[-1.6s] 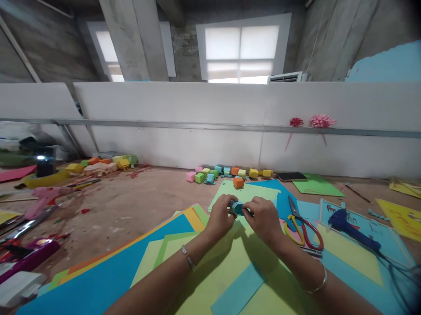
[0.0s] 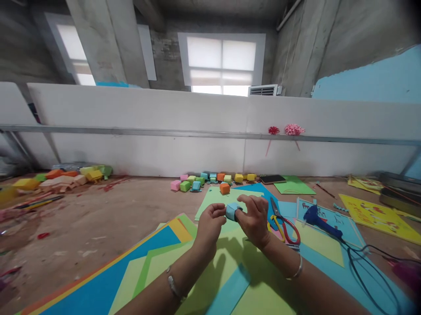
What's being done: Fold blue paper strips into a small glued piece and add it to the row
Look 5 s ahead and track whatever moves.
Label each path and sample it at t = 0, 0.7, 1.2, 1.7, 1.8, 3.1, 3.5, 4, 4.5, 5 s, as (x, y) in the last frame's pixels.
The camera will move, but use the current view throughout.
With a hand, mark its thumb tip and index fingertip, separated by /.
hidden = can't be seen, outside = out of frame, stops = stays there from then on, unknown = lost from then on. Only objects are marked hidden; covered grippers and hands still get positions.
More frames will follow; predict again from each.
light blue paper cube: (232, 211) (228, 201) (230, 199) (231, 199) (231, 198) (247, 200) (245, 203) (263, 201) (246, 193) (236, 200)
dark blue folded paper piece: hidden (233, 213) (236, 213) (230, 218) (230, 218) (247, 227) (261, 239) (271, 239) (250, 232) (232, 227)
left hand: (225, 221)/(224, 207) (222, 218)/(219, 200) (223, 218)/(222, 199) (223, 201)/(222, 193) (223, 201)/(221, 193) (225, 222)/(244, 200) (225, 235)/(245, 197) (242, 252)/(260, 206) (212, 230)/(238, 189) (203, 226)/(234, 198)
right hand: (238, 206)/(238, 215) (237, 215)/(227, 210) (226, 213)/(224, 209) (228, 208)/(222, 202) (228, 207)/(221, 201) (246, 223)/(235, 209) (237, 235)/(228, 228) (257, 228)/(242, 215) (244, 223)/(232, 199) (234, 220)/(234, 207)

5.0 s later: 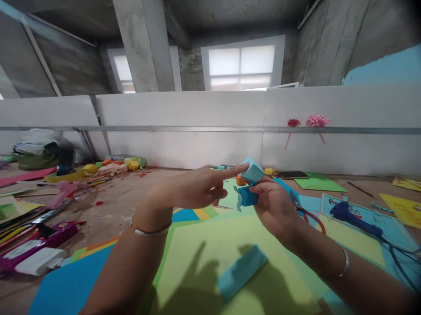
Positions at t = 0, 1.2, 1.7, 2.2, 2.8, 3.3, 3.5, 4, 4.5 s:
light blue paper cube: (252, 171) (237, 206) (232, 206) (234, 207) (236, 209) (238, 210) (236, 208) (236, 208) (233, 208)
dark blue folded paper piece: (247, 196) (249, 215) (248, 210) (248, 211) (247, 209) (247, 212) (246, 211) stops
left hand: (220, 191)/(250, 168) (238, 211)/(236, 197) (232, 212)/(231, 197) (234, 213)/(233, 200) (236, 211)/(233, 201) (237, 215)/(234, 202) (236, 214)/(234, 200) (236, 215)/(234, 201) (235, 216)/(230, 204)
right hand: (249, 189)/(250, 178) (243, 221)/(246, 200) (248, 217)/(247, 204) (251, 217)/(245, 206) (249, 216)/(245, 200) (248, 219)/(242, 198) (248, 217)/(243, 197) (250, 218)/(242, 197) (246, 220)/(240, 208)

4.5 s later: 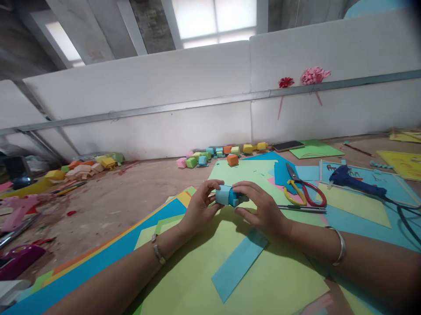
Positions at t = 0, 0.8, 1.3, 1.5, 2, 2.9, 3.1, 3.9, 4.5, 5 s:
left hand: (226, 203)/(219, 191) (223, 202)/(217, 194) (227, 200)/(218, 194) (225, 197)/(217, 193) (224, 196)/(216, 192) (220, 190)/(227, 191) (219, 189)/(227, 192) (236, 202)/(232, 198) (235, 200)/(232, 201) (231, 195)/(228, 183)
right hand: (239, 206)/(231, 195) (238, 209)/(233, 198) (238, 205)/(234, 185) (240, 204)/(235, 186) (241, 208)/(232, 190) (243, 205)/(233, 190) (242, 205)/(232, 191) (238, 203)/(231, 187) stops

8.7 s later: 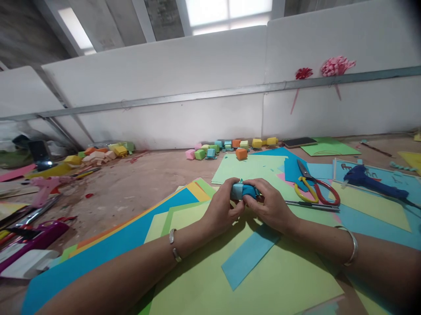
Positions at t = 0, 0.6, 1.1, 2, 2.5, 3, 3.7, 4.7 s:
right hand: (245, 194)/(241, 184) (245, 194)/(239, 182) (247, 195)/(239, 184) (249, 203)/(242, 183) (245, 194)/(250, 191) (246, 195)/(242, 179) (250, 190)/(241, 180) (250, 191)/(245, 185)

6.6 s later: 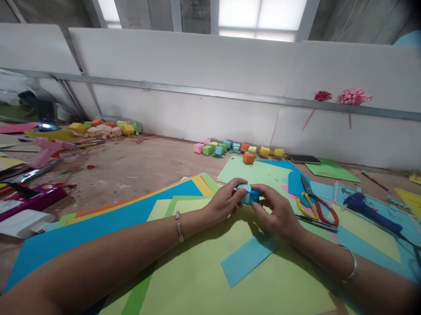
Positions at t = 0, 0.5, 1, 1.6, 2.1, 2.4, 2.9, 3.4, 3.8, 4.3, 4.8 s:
left hand: (246, 187)/(247, 183) (244, 187)/(243, 179) (244, 194)/(243, 174) (246, 201)/(251, 179) (250, 206)/(253, 183) (250, 202)/(253, 187) (246, 202)/(252, 186) (245, 196)/(246, 182) (247, 207)/(248, 189) (229, 188)/(233, 176) (241, 193)/(250, 187)
right hand: (254, 202)/(250, 187) (255, 202)/(252, 183) (256, 197)/(252, 184) (256, 199)/(251, 176) (252, 203)/(248, 183) (250, 203)/(249, 188) (251, 201)/(249, 187) (252, 199)/(253, 181) (253, 196)/(252, 184) (260, 203)/(256, 181) (254, 198)/(251, 184)

